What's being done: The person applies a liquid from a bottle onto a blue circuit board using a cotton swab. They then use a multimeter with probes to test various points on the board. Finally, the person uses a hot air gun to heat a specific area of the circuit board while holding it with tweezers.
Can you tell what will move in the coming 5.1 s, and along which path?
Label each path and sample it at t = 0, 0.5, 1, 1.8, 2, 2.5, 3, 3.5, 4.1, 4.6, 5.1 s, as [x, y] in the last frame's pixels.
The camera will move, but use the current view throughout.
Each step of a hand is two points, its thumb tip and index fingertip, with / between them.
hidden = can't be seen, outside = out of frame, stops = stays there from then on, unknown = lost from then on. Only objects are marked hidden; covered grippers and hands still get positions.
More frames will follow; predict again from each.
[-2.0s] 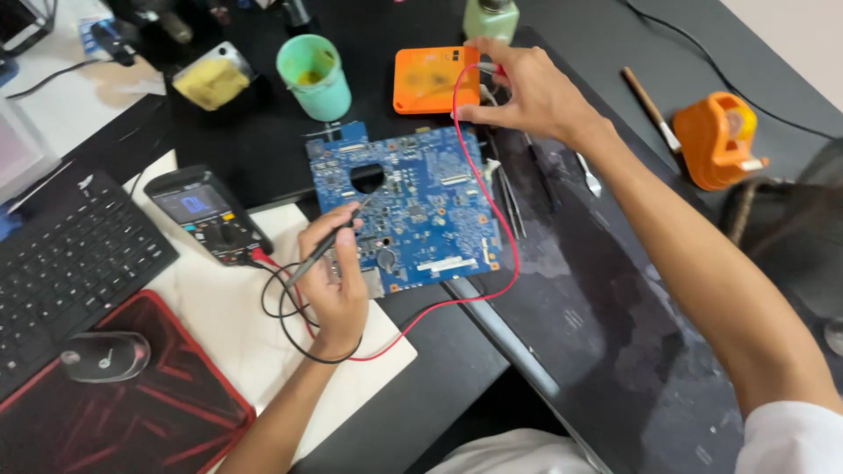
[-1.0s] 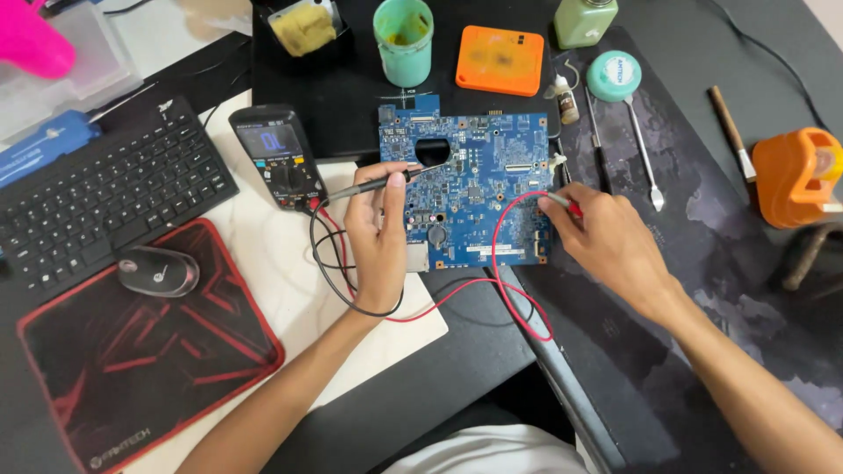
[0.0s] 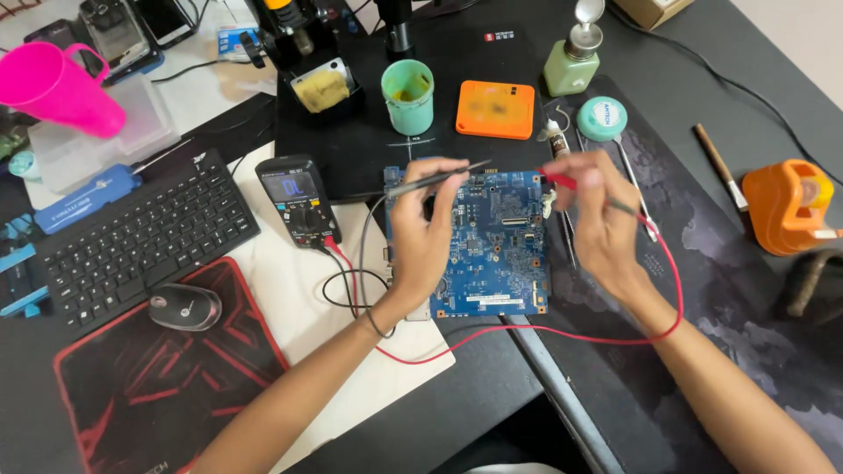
red multimeter probe: [580, 188] [571, 170] [557, 184] [558, 183] [556, 184] [557, 184] [555, 184] [550, 192] stops
left hand: [458, 178]/[460, 168] [455, 174]/[451, 168] [444, 179]/[443, 175] [445, 180]/[442, 174] [445, 180]/[442, 175] [447, 182]/[442, 178] stops
right hand: [588, 169]/[557, 171] [551, 173]/[543, 163] [528, 189]/[542, 176] [528, 187]/[544, 176] [527, 189]/[543, 177] [528, 189]/[543, 177] [524, 188]/[538, 177] [523, 194]/[533, 183] stops

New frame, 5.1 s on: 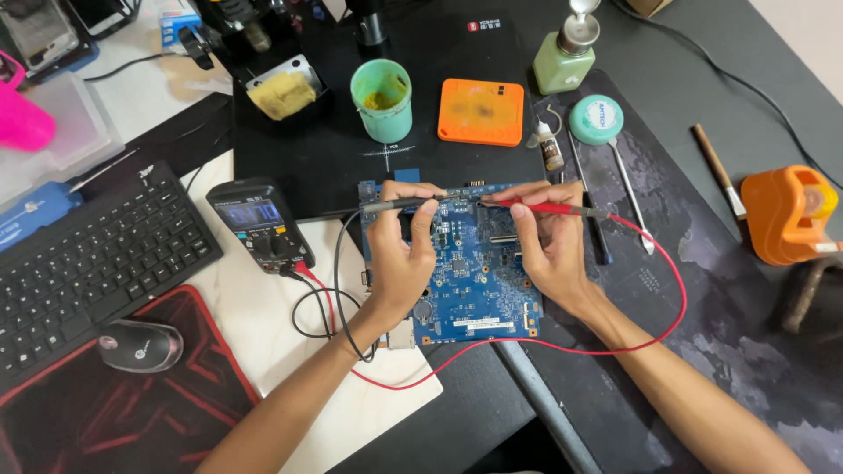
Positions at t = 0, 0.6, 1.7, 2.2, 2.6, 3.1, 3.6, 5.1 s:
black multimeter probe: [400, 203] [393, 203] [393, 201] [396, 202] [397, 201] [397, 205] [393, 204] [342, 297]
red multimeter probe: [547, 208] [543, 209] [536, 208] [539, 210] [541, 212] [540, 212] [540, 210] [498, 268]
left hand: [434, 200]/[428, 198] [426, 200]/[420, 198] [425, 198]/[423, 197] [426, 198]/[424, 198] [425, 198]/[423, 198] [426, 200]/[422, 199] [425, 201]/[423, 199] [372, 289]/[365, 283]
right hand: [515, 207]/[531, 197] [513, 211]/[530, 198] [508, 211]/[524, 200] [510, 211]/[526, 200] [511, 213]/[525, 202] [510, 214]/[524, 204] [510, 212]/[527, 199] [466, 276]/[483, 259]

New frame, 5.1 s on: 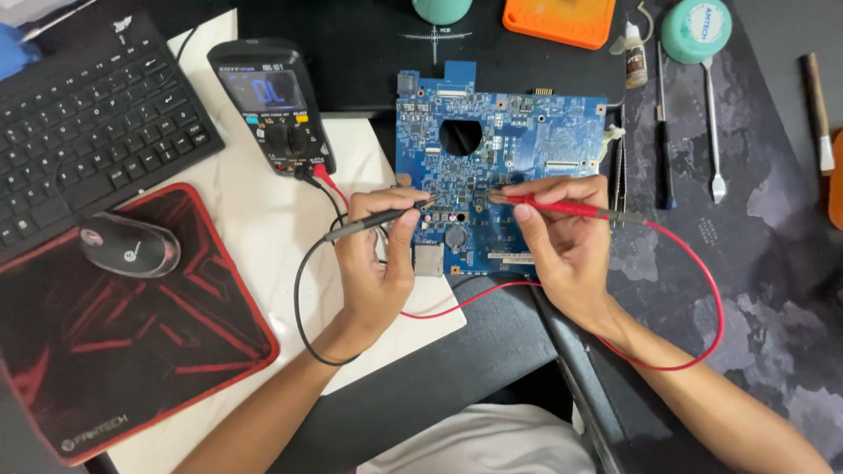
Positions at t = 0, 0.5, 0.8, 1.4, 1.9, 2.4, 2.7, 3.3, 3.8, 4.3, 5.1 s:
red multimeter probe: [564, 207] [561, 215] [560, 218] [556, 226] [556, 228] [562, 227] [561, 223] stops
left hand: [413, 213]/[406, 205] [415, 214]/[408, 206] [416, 215]/[410, 207] [417, 216]/[411, 208] [416, 215]/[409, 209] [416, 215]/[409, 207] [422, 212]/[423, 200] [424, 210]/[423, 199] stops
right hand: [521, 211]/[547, 194] [517, 217]/[542, 201] [516, 218]/[541, 202] [510, 224]/[530, 209] [510, 225]/[531, 211] [515, 221]/[539, 209] [516, 217]/[539, 205] [512, 219]/[531, 209] stops

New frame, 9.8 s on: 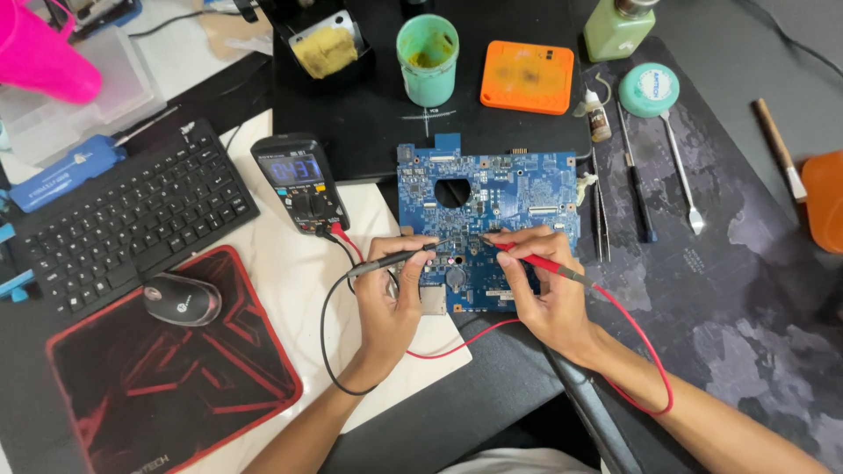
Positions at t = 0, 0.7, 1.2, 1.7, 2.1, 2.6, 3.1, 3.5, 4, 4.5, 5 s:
black multimeter probe: [393, 258] [379, 260] [383, 258] [383, 251] [387, 272] [273, 160] [325, 186] [355, 201] stops
red multimeter probe: [540, 262] [540, 264] [534, 265] [519, 280] [402, 296] [294, 166] [353, 147] hidden hidden hidden hidden
left hand: [425, 254]/[421, 246] [415, 256]/[412, 251] [417, 254]/[413, 250] [409, 249]/[410, 247] [409, 305]/[408, 291] [177, 300]/[280, 309] [245, 214]/[169, 182] [325, 226]/[235, 170] [344, 224]/[244, 170] [344, 227]/[253, 172] [339, 224]/[254, 172]
right hand: [504, 259]/[515, 249] [498, 265]/[510, 252] [496, 266]/[506, 255] [489, 281]/[496, 273] [382, 311]/[374, 270] [276, 187]/[290, 162] [343, 171]/[329, 97] [325, 194]/[304, 145] [300, 223]/[293, 200] [303, 224]/[314, 200] [299, 221]/[310, 204]

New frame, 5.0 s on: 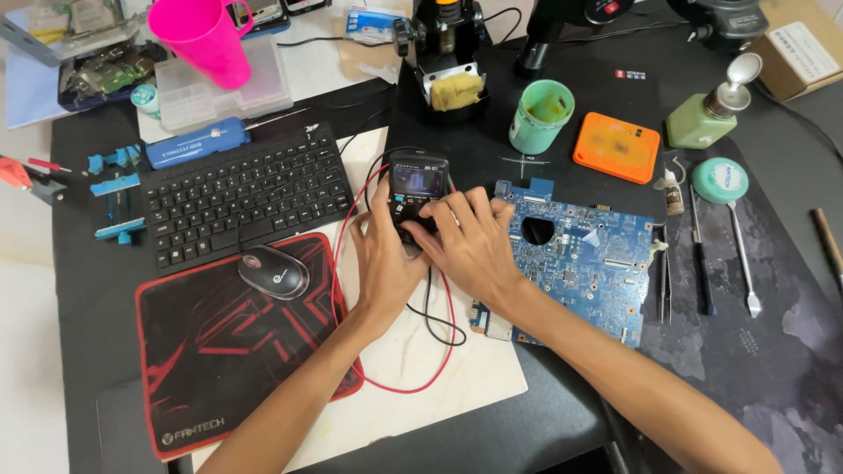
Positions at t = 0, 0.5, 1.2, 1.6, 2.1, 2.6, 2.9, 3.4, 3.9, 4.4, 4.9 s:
metal tweezers: [665, 283] [665, 283] [665, 283] [665, 283] [665, 283] [707, 265] [807, 168] [827, 188] [756, 254] [694, 286] [673, 292]
mint green jar of flux paste: [541, 116] [541, 116] [541, 116] [541, 116] [541, 116] [541, 116] [541, 116] [549, 124] [597, 207] [599, 249] [597, 261]
left hand: [437, 239]/[389, 177] [430, 238]/[391, 177] [443, 248]/[389, 180] [442, 251]/[393, 182] [446, 237]/[379, 177] [440, 229]/[395, 190] [548, 202]/[524, 136] [559, 155]/[535, 113] [581, 233]/[608, 165] [567, 278]/[614, 214] [559, 293]/[617, 229]
right hand: [410, 228]/[428, 215] [416, 230]/[420, 212] [426, 238]/[416, 215] [435, 244]/[415, 218] [652, 229]/[652, 212] [698, 286]/[709, 258] [770, 197]/[781, 178] [788, 200]/[813, 173] [725, 260]/[764, 242] [664, 287]/[697, 277] [643, 295]/[675, 284]

